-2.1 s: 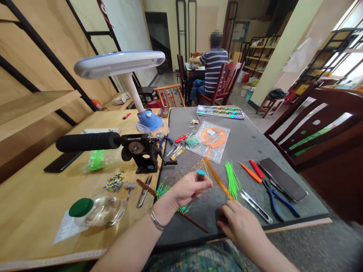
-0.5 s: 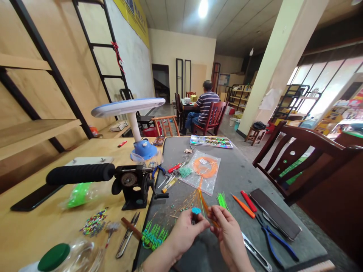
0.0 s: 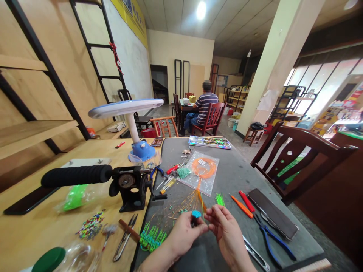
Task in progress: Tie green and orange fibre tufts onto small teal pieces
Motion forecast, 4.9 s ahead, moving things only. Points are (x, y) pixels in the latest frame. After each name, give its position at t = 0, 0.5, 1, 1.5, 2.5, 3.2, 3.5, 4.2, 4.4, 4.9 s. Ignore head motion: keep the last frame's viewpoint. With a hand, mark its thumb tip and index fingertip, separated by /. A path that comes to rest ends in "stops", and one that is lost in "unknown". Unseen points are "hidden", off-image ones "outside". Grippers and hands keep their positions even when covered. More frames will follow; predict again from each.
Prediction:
small teal-topped piece: (196, 215) (193, 213) (188, 204) (186, 204) (185, 203) (185, 203) (186, 203) (183, 200) stops
left hand: (212, 225)/(204, 227) (209, 219)/(203, 224) (199, 208)/(197, 212) (199, 208)/(197, 209) (198, 207)/(196, 207) (198, 208)/(197, 208) (199, 208)/(197, 207) (198, 204)/(194, 202) (197, 203)/(193, 202) (197, 202)/(192, 200)
right hand: (214, 205)/(214, 208) (213, 207)/(213, 212) (197, 221)/(199, 230) (195, 218)/(196, 227) (194, 217)/(195, 225) (194, 216)/(195, 225) (194, 216)/(195, 224) (198, 209)/(193, 216) (193, 216)/(194, 219) (193, 216)/(195, 218)

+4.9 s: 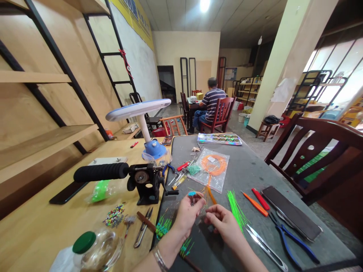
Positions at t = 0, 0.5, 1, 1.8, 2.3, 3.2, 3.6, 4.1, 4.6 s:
right hand: (204, 211)/(207, 213) (203, 211)/(207, 213) (204, 203)/(204, 208) (205, 202)/(205, 209) (202, 206)/(206, 211) (201, 209)/(205, 212) (201, 213)/(204, 212) (202, 212)/(205, 214) (203, 210)/(205, 213)

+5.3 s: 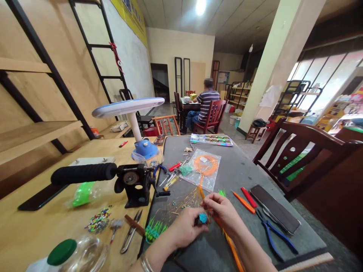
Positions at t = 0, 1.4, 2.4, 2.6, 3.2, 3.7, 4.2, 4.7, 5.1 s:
small teal-topped piece: (202, 218) (197, 209) (202, 217) (192, 203) (174, 190) stops
left hand: (208, 230)/(210, 227) (205, 212)/(205, 215) (206, 218)/(209, 220) (203, 207)/(201, 209) (188, 189)/(186, 191) stops
right hand: (204, 199)/(205, 203) (213, 220)/(215, 204) (210, 221)/(211, 206) (209, 220)/(210, 208) (192, 226)/(189, 222) (194, 226)/(191, 230) (197, 226)/(193, 230) stops

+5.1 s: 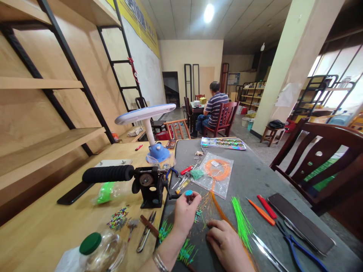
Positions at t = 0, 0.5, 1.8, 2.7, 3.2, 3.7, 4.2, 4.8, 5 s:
small teal-topped piece: (189, 194) (191, 195) (211, 217) (214, 222) (213, 221) (206, 210) (207, 211) (205, 208) (207, 207)
red lighter: (267, 206) (267, 206) (233, 234) (230, 233) (234, 233) (257, 219) (263, 226) stops
left hand: (200, 195)/(199, 198) (201, 196)/(201, 198) (215, 217)/(220, 220) (217, 222)/(221, 226) (217, 221)/(221, 224) (219, 219)/(217, 219) (220, 222)/(216, 220) (221, 217)/(214, 218) (214, 212)/(213, 217)
right hand: (210, 234)/(206, 239) (212, 236)/(206, 225) (231, 213)/(225, 235) (227, 215)/(225, 238) (233, 212)/(228, 236) (250, 217)/(251, 216) (220, 213)/(220, 218) (221, 214)/(222, 219) (221, 212)/(223, 216)

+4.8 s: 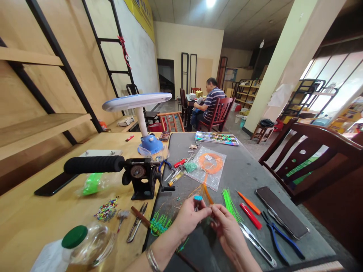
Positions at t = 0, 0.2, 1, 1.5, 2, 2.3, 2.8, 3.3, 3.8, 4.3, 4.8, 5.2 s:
small teal-topped piece: (198, 199) (200, 199) (199, 199) (203, 204) (200, 199) (198, 198) (199, 198) (198, 200) (195, 196) (186, 191) (192, 194) (193, 195)
left hand: (213, 208)/(206, 208) (206, 203)/(205, 208) (208, 202)/(204, 208) (206, 210)/(205, 213) (209, 201)/(204, 208) (208, 200)/(202, 206) (209, 200)/(204, 207) (211, 202)/(207, 207) (202, 195)/(204, 199) (194, 186)/(196, 193) (202, 193)/(203, 194) (207, 199)/(204, 204)
right hand: (214, 205)/(213, 209) (214, 203)/(214, 207) (208, 201)/(211, 208) (206, 201)/(207, 206) (209, 203)/(209, 207) (208, 207)/(210, 204) (208, 206)/(211, 203) (209, 204)/(211, 200) (201, 211)/(203, 214) (197, 216)/(199, 223) (209, 209)/(211, 218) (205, 207)/(207, 214)

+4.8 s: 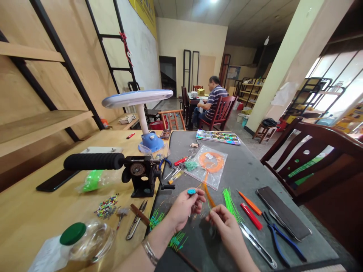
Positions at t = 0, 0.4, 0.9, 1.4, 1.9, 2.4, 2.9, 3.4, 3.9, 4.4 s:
small teal-topped piece: (192, 193) (193, 195) (183, 186) (189, 191) (188, 192) (192, 198) (192, 197) (190, 192) (193, 195) (193, 195)
left hand: (201, 192)/(203, 194) (206, 199)/(204, 204) (194, 186)/(193, 190) (202, 193)/(200, 198) (197, 197)/(197, 199) (192, 203)/(193, 204) (192, 201)/(192, 203) (200, 196)/(197, 199) (203, 197)/(199, 200) (206, 199)/(201, 202)
right hand: (209, 209)/(210, 217) (204, 207)/(206, 214) (200, 207)/(202, 214) (203, 208)/(200, 204) (208, 207)/(211, 216) (209, 211)/(211, 219) (209, 211)/(211, 219) (207, 209)/(209, 216) (203, 204)/(203, 211) (204, 202)/(204, 210)

